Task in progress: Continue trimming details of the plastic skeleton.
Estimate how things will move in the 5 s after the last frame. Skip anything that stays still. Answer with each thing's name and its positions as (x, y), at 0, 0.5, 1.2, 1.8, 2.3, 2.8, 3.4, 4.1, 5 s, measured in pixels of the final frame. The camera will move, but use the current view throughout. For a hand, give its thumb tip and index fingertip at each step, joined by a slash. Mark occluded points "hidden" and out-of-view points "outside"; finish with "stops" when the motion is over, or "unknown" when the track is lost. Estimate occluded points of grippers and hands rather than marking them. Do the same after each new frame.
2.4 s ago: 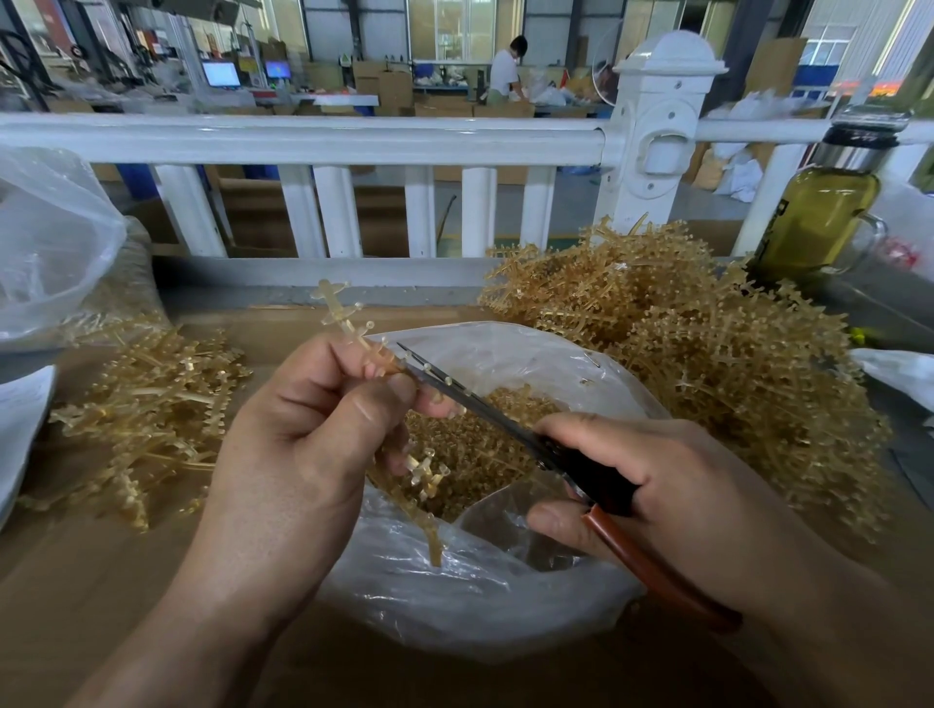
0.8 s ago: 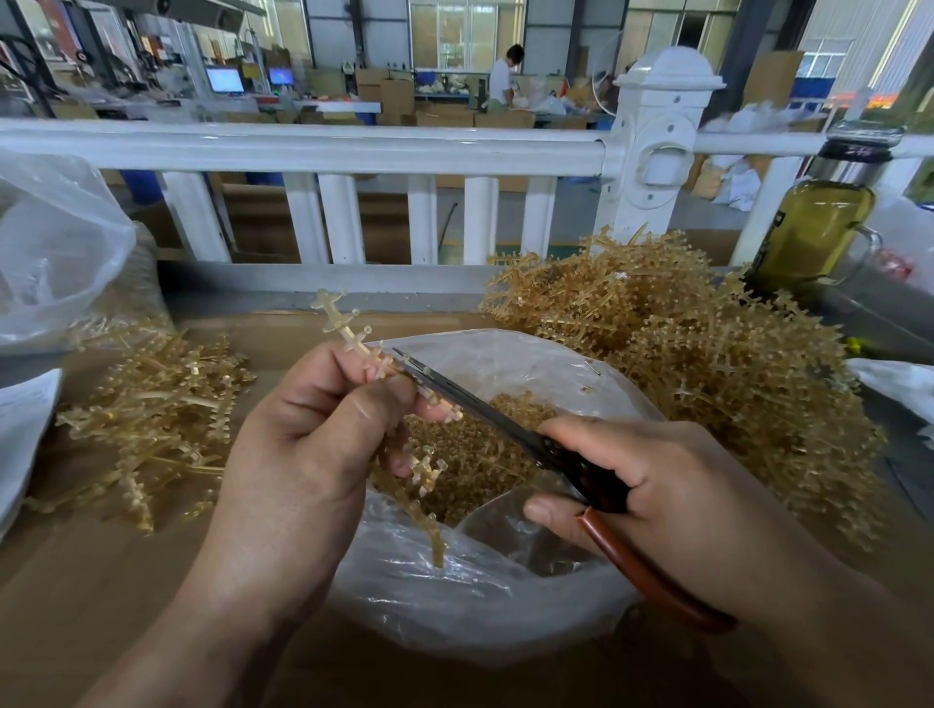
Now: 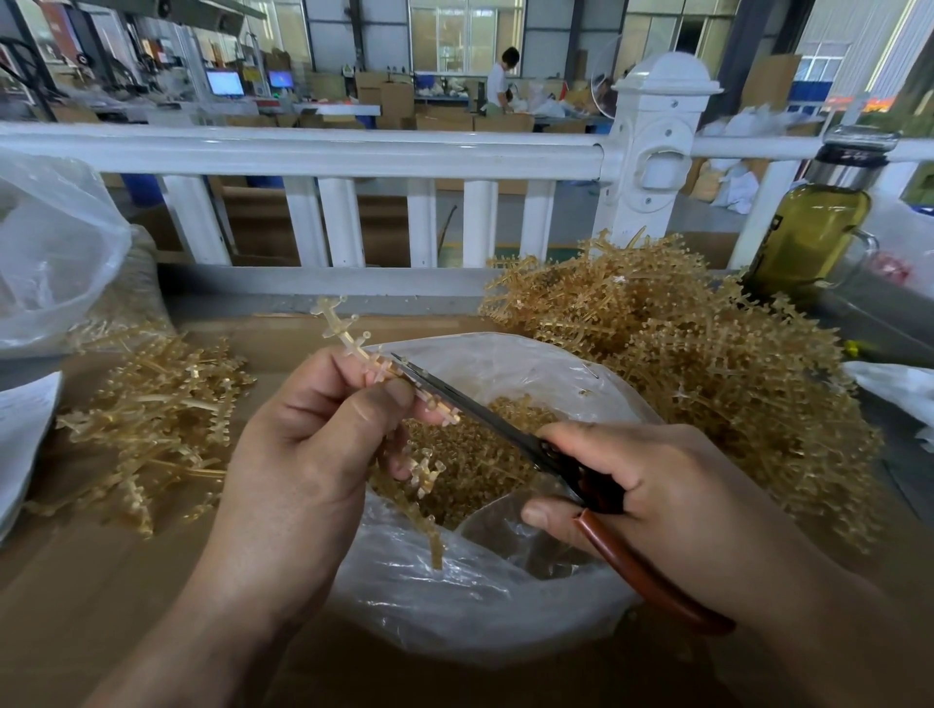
red-handled scissors: (555, 461) (554, 462) (555, 463) (561, 461) (557, 466) (580, 452) (559, 458) stops
amber plastic skeleton: (403, 415) (404, 416) (422, 423) (427, 423) (430, 429) (445, 425) (456, 436) (470, 445) (478, 447)
left hand: (402, 386)/(409, 406) (402, 392)/(410, 411) (422, 384)/(417, 413) (415, 386)/(421, 413) (427, 382)/(420, 413) (413, 387)/(412, 404) (433, 401)/(434, 424) (455, 412)/(458, 430) (459, 408)/(464, 436)
right hand: (522, 509)/(565, 492) (523, 511)/(567, 497) (522, 517)/(552, 483) (529, 504)/(578, 490) (526, 515)/(559, 490) (532, 500)/(522, 423) (526, 521)/(523, 437) (530, 517)/(524, 441) (520, 512)/(525, 467)

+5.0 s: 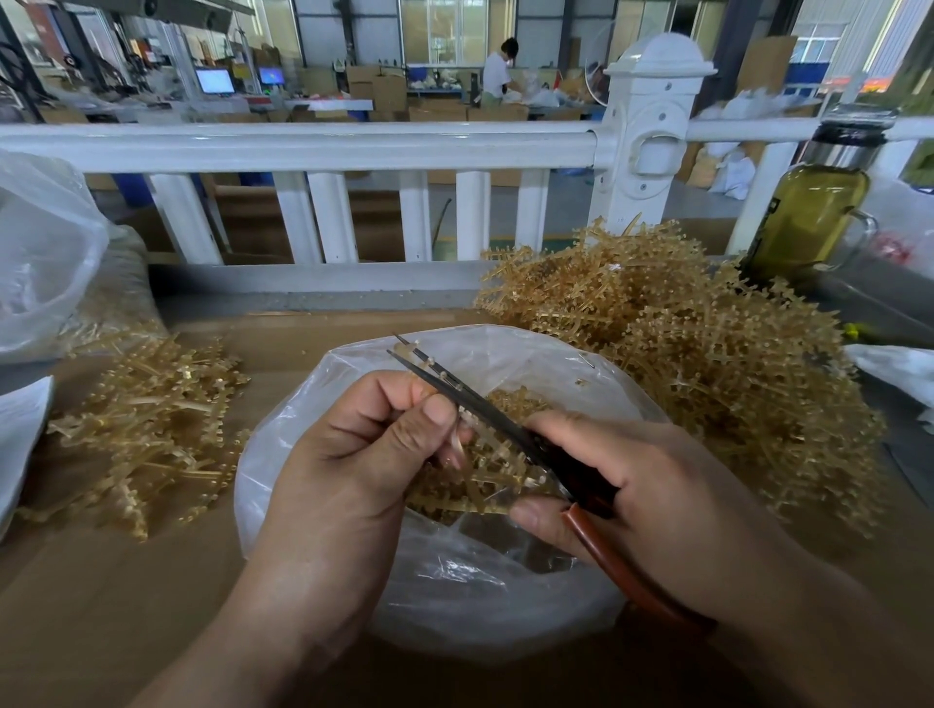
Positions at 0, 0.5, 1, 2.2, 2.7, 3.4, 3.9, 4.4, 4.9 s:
red-handled scissors: (552, 460) (553, 458) (548, 460) (540, 466) (529, 469) (527, 467) stops
amber plastic skeleton: (467, 444) (469, 441) (463, 443) (443, 440) (446, 446) (443, 444) (443, 445) (450, 445) (453, 446)
left hand: (447, 405)/(453, 433) (446, 402)/(455, 433) (442, 406)/(449, 438) (402, 385)/(417, 402) (405, 387)/(420, 411) (407, 393)/(421, 415) (404, 392)/(424, 417) (406, 394)/(428, 414) (410, 398)/(431, 420)
right hand: (512, 510)/(517, 463) (509, 502)/(516, 468) (506, 506)/(518, 473) (499, 505)/(521, 477) (493, 498)/(506, 473) (489, 497)/(517, 483) (487, 500)/(517, 482) (487, 500)/(503, 469) (488, 497)/(505, 470)

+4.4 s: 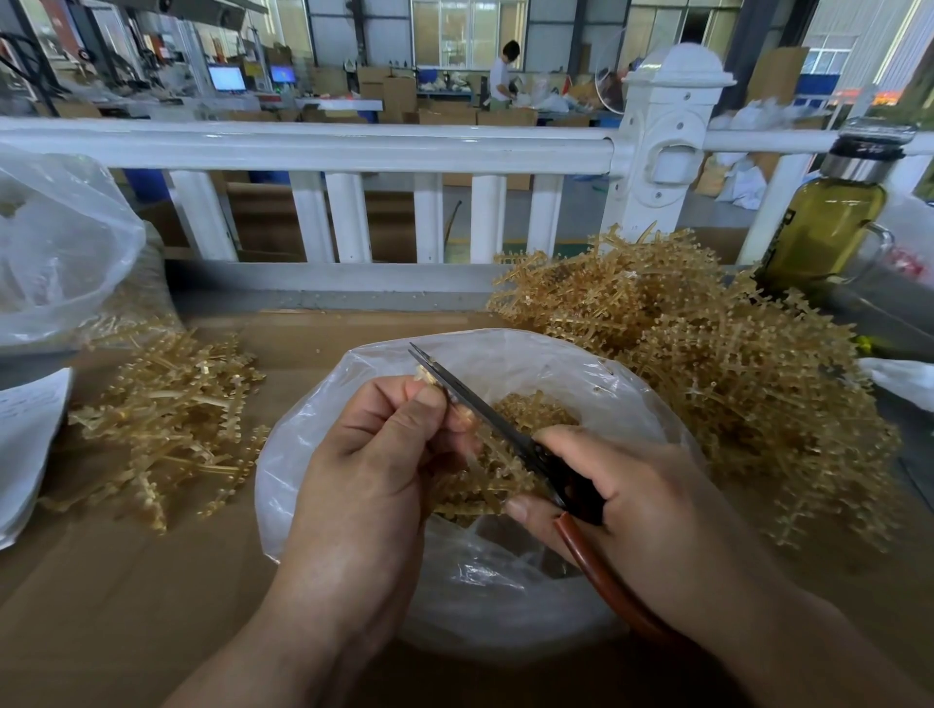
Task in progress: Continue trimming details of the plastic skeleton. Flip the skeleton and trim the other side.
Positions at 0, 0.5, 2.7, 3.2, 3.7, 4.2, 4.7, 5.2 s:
red-handled scissors: (549, 467) (550, 466) (628, 398) (629, 399) (630, 400) (587, 436) (550, 471) (560, 463)
amber plastic skeleton: (477, 445) (481, 446) (510, 435) (512, 424) (513, 411) (391, 358) (362, 322) (368, 320)
left hand: (435, 394)/(456, 414) (439, 398)/(460, 420) (395, 377)/(464, 427) unknown
right hand: (514, 501)/(526, 471) (515, 498)/(528, 472) (559, 433)/(572, 377) unknown

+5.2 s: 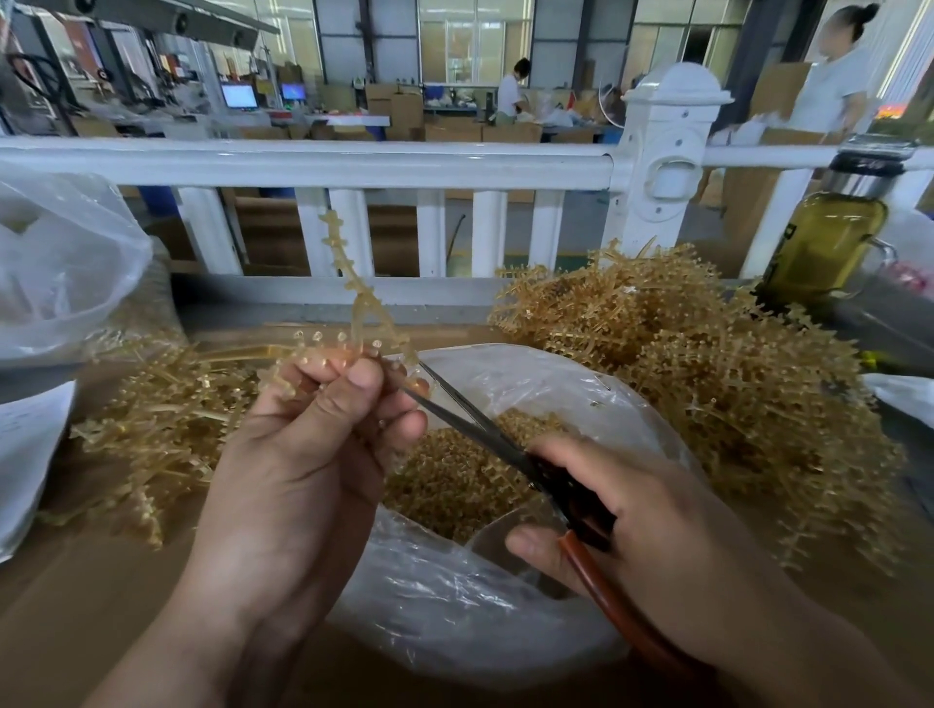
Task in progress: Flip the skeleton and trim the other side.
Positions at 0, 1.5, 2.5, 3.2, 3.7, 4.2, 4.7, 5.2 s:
amber plastic skeleton: (358, 340) (383, 355) (381, 352) (381, 354) (380, 354) (378, 348) (383, 353) (396, 358)
left hand: (373, 369)/(365, 379) (402, 399)/(368, 387) (392, 386)/(402, 389) (388, 386)/(377, 398) (401, 374)/(388, 394) (391, 376)/(382, 397) (389, 386)/(382, 396) (395, 387)/(406, 390)
right hand: (515, 558)/(522, 454) (528, 541)/(532, 475) (528, 524)/(560, 500) (528, 526)/(560, 499) (526, 529)/(535, 473) (521, 535)/(536, 487) (516, 535)/(528, 476) (520, 540)/(527, 466)

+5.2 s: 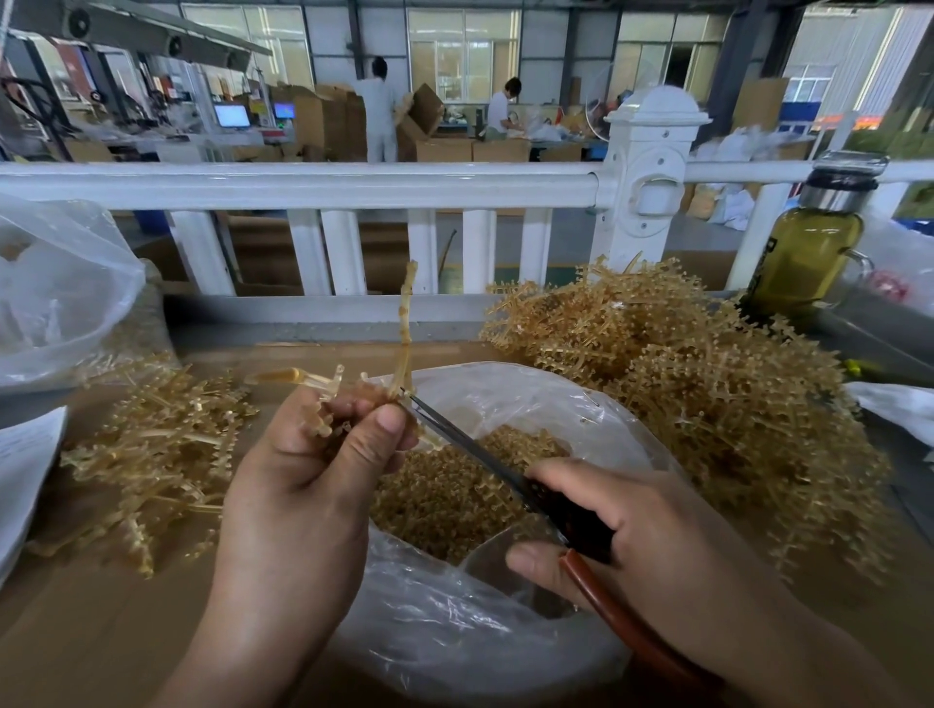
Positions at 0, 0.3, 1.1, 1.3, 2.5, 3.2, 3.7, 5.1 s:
red-handled scissors: (549, 505) (548, 503) (549, 504) (551, 504) (545, 521) (567, 488) (539, 507) (542, 504)
amber plastic skeleton: (385, 382) (383, 382) (392, 389) (391, 388) (394, 414) (407, 413) (412, 426) (437, 454)
left hand: (384, 412)/(396, 413) (386, 410)/(399, 416) (389, 415)/(398, 426) (391, 416)/(399, 424) (406, 440)/(401, 453) (398, 414)/(386, 432) (410, 433)/(410, 444) (442, 444)/(440, 461)
right hand: (510, 562)/(517, 485) (514, 557)/(527, 473) (509, 553)/(531, 510) (509, 556)/(538, 520) (495, 553)/(538, 548) (525, 545)/(508, 457) (507, 565)/(507, 486) (510, 551)/(514, 497)

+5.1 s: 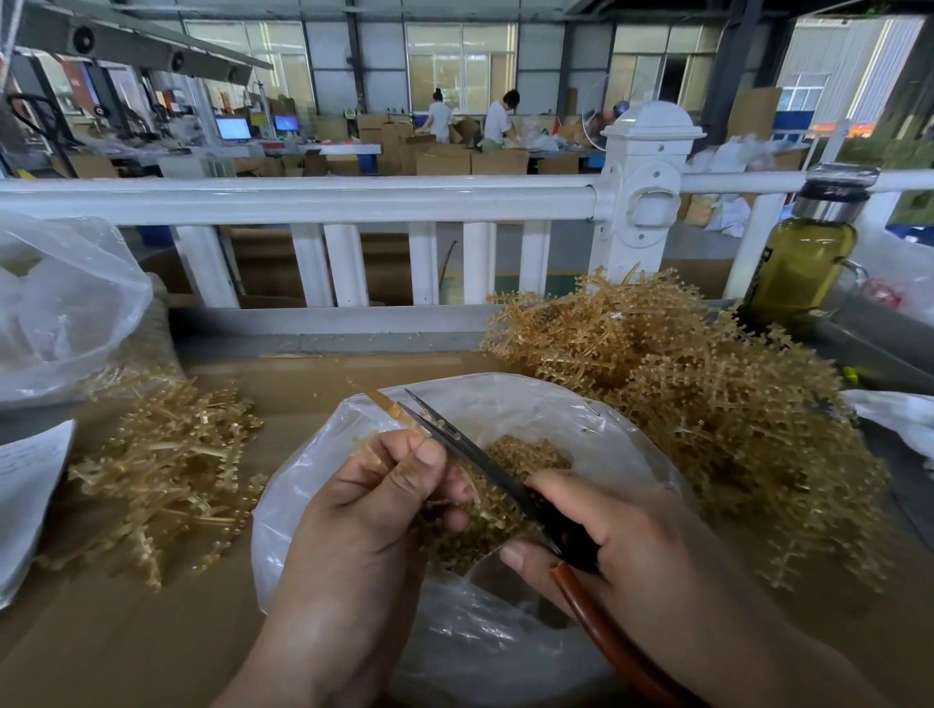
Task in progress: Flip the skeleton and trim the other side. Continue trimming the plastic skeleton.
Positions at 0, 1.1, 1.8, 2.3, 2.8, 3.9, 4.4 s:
red-handled scissors: (544, 515) (546, 516) (547, 516) (547, 516) (574, 479) (639, 432) (545, 507)
amber plastic skeleton: (442, 467) (437, 462) (440, 465) (444, 465) (442, 457) (451, 421) (347, 378)
left hand: (446, 458)/(444, 474) (421, 442)/(418, 461) (419, 444)/(412, 467) (422, 444)/(417, 468) (436, 439)/(427, 462) (455, 433)/(441, 457) (365, 411)/(358, 423)
right hand: (513, 561)/(517, 508) (515, 554)/(538, 528) (515, 555)/(539, 529) (506, 555)/(553, 541) (536, 516)/(526, 460) (602, 445)/(591, 390) (509, 573)/(499, 475)

